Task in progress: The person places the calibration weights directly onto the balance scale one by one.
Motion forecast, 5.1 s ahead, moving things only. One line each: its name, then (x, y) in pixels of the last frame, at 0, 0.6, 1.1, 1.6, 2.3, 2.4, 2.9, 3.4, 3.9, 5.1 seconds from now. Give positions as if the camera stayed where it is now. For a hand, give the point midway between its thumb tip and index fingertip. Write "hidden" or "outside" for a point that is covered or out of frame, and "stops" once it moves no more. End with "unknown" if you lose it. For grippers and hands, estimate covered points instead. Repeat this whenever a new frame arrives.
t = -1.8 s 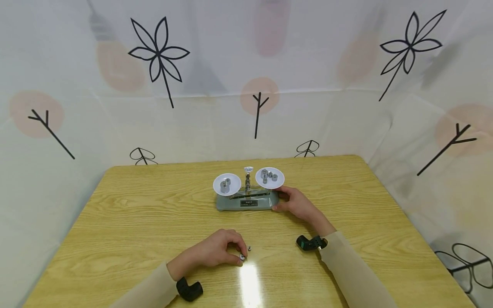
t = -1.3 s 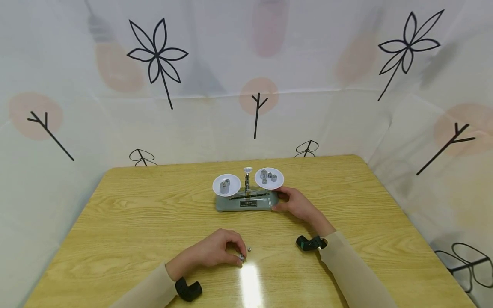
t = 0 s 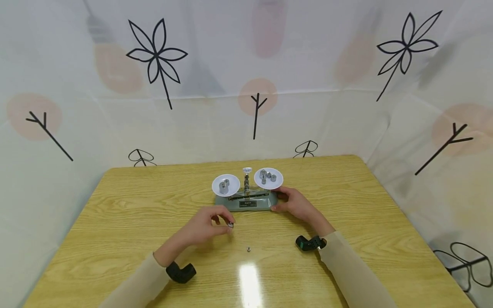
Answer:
small silver calibration weight: (230, 225) (225, 209) (225, 195) (223, 192) stops
left hand: (239, 228) (235, 211) (233, 198) (231, 193) (230, 191) (229, 191) (229, 190) (229, 190) (227, 192) (248, 225)

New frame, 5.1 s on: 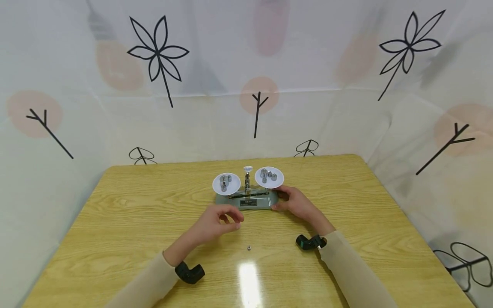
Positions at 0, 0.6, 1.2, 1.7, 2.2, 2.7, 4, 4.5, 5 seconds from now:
tiny silver calibration weight: (249, 247) (249, 247) (249, 247) (250, 248) (250, 251) (250, 251) (240, 228) (232, 214) (230, 199)
left hand: (249, 224) (256, 236) (258, 249) (258, 251) (257, 252) (257, 251) (247, 230) (240, 216) (237, 200)

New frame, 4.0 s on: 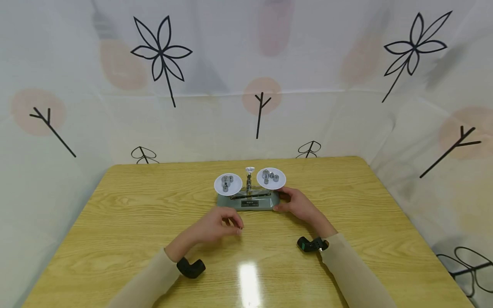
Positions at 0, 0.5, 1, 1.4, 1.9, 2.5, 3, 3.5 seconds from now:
tiny silver calibration weight: (241, 229) (234, 215) (232, 199) (230, 190) (228, 188) (226, 187) (226, 188) (225, 184)
left hand: (248, 231) (241, 217) (238, 201) (237, 191) (234, 189) (233, 190) (232, 191) (228, 192)

